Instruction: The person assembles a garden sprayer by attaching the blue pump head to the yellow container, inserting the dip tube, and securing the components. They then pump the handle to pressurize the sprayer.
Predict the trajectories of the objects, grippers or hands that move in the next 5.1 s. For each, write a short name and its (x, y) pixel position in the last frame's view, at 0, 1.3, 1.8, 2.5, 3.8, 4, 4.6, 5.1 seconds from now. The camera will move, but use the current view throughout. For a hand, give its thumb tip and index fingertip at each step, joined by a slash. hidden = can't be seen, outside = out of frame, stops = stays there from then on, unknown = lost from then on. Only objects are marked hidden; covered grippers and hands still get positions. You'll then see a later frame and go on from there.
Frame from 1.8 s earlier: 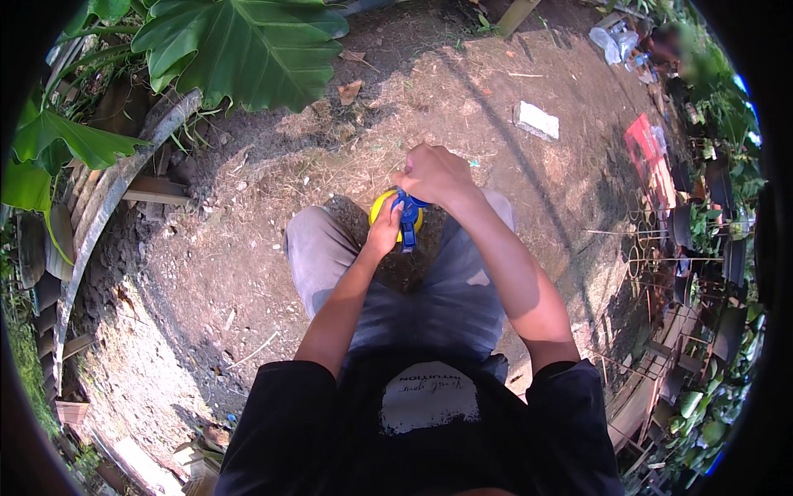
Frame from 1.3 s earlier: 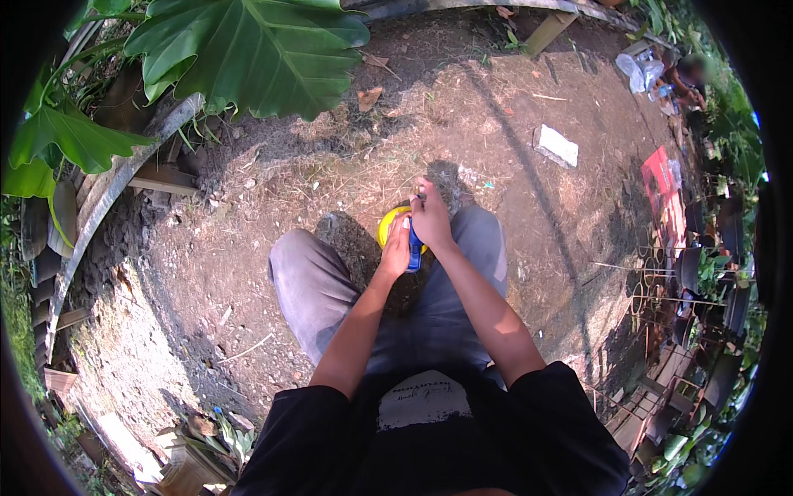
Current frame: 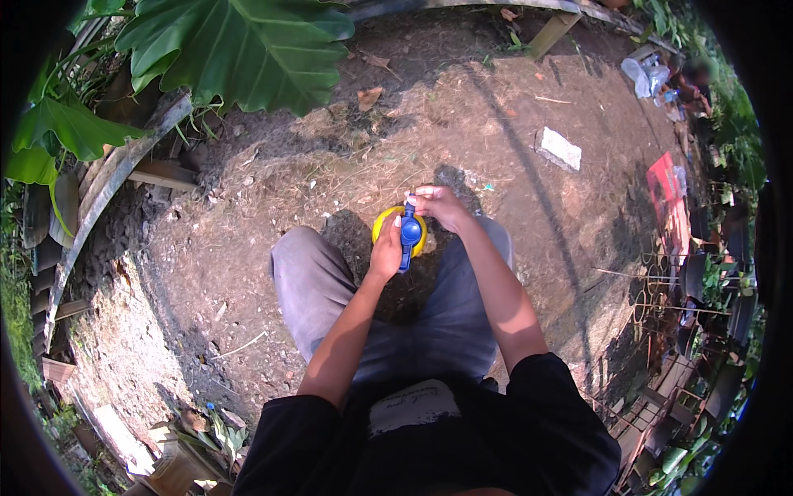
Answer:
blue sprayer pump head: (410, 231) (411, 229) (417, 229) (415, 227) (404, 233) (418, 222) (501, 154) (401, 211)
white dip tube: hidden hidden hidden hidden hidden hidden (338, 145) (293, 206)
left hand: (394, 220)/(398, 213) (395, 220)/(400, 214) (401, 219)/(405, 211) (398, 221)/(400, 211) (408, 255)/(406, 217) (433, 237)/(412, 194) (451, 161)/(447, 140) (367, 215)/(366, 206)
right hand: (410, 197)/(405, 193) (408, 181)/(405, 187) (415, 177)/(424, 181) (386, 189)/(405, 182) (403, 230)/(405, 225) (420, 210)/(422, 206) (548, 141)/(538, 139) (511, 199)/(501, 198)

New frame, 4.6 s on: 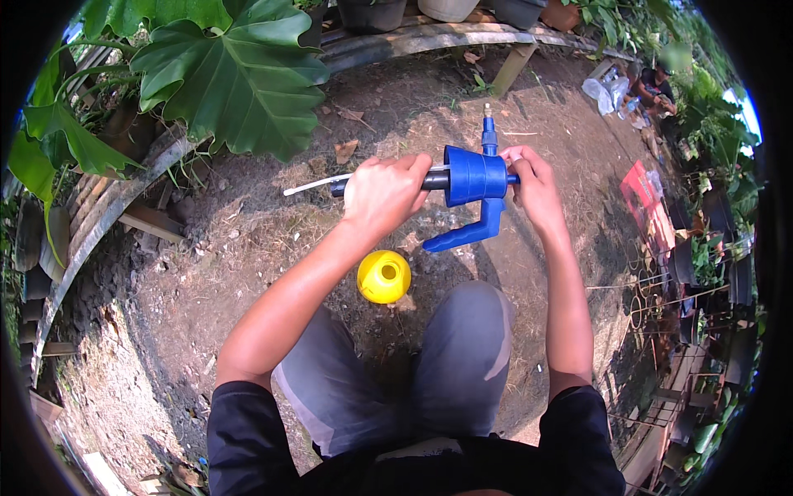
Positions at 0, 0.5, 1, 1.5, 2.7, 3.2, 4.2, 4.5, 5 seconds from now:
blue sprayer pump head: (468, 177) (381, 249) (387, 258) (388, 266) (420, 278) (418, 299) (396, 286) (406, 269) (429, 258)
white dip tube: (316, 185) (278, 252) (279, 266) (285, 283) (330, 261) (411, 203) (360, 236) (381, 205) (351, 263)
left hand: (422, 191)/(415, 171) (349, 257)/(347, 249) (354, 264)/(351, 250) (359, 275)/(356, 260) (394, 289)/(396, 281) (403, 315)/(386, 277) (359, 210)/(355, 235) (362, 173)/(363, 214) (387, 218)/(395, 234)
right hand: (511, 158)/(502, 159) (486, 224)/(476, 225) (488, 223)/(475, 216) (469, 226)/(457, 212) (410, 303)/(409, 262) (414, 327)/(398, 284) (383, 302)/(395, 277) (457, 263)/(413, 254) (431, 267)/(446, 240)

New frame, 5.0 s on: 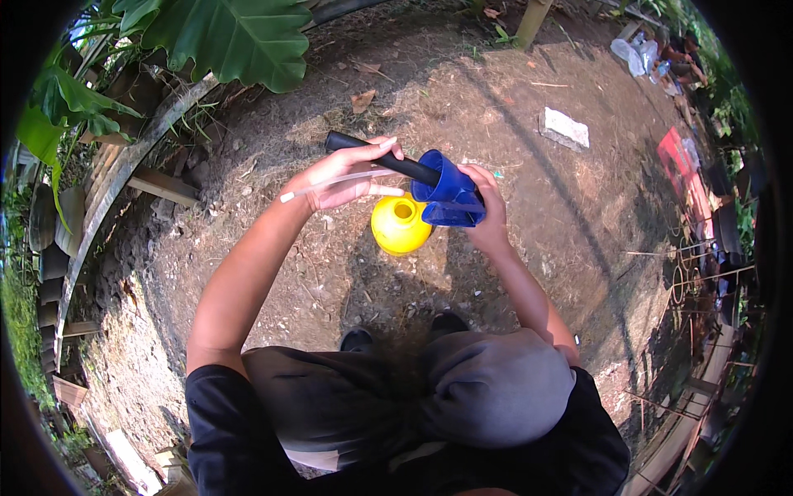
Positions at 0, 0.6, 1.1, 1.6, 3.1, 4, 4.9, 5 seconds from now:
blue sprayer pump head: (444, 186) (434, 224) (429, 218) (426, 240) (427, 243) (419, 240) (404, 236) (402, 236)
white dip tube: (341, 181) (380, 219) (397, 215) (395, 243) (355, 305) stops
left hand: (387, 133)/(399, 155) (354, 241)/(378, 213) (396, 226)/(390, 214) (392, 244)/(380, 249) (401, 263)/(382, 254) (376, 259)/(367, 246) (378, 270)/(373, 263) (381, 275)/(377, 270)
right hand: (449, 203)/(464, 167) (458, 220)/(444, 216) (443, 213)/(441, 209) (442, 244)/(435, 222) (463, 252)/(439, 229) (457, 238)/(437, 199) (430, 255)/(430, 221) (431, 255)/(432, 218)

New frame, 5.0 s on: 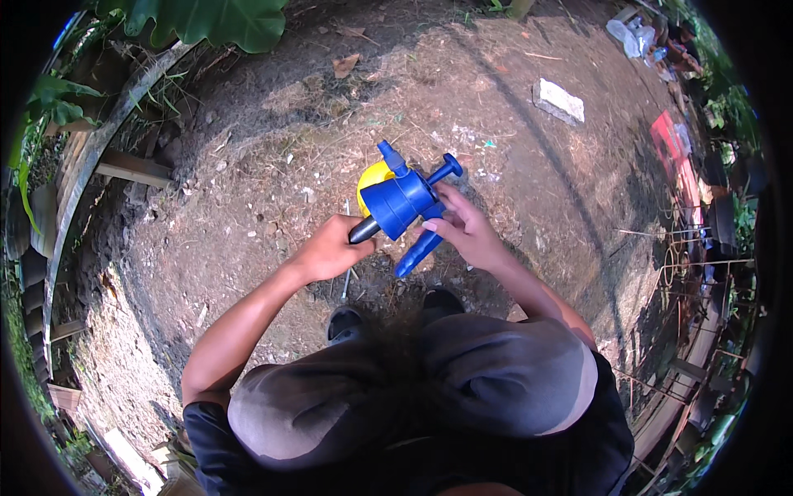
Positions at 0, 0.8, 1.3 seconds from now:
blue sprayer pump head: (399, 203) (407, 180) (391, 187)
left hand: (376, 247)/(370, 241) (380, 213)/(382, 213) (396, 234)/(396, 221)
right hand: (432, 225)/(432, 184) (442, 189)/(426, 171) (435, 191)/(433, 155)

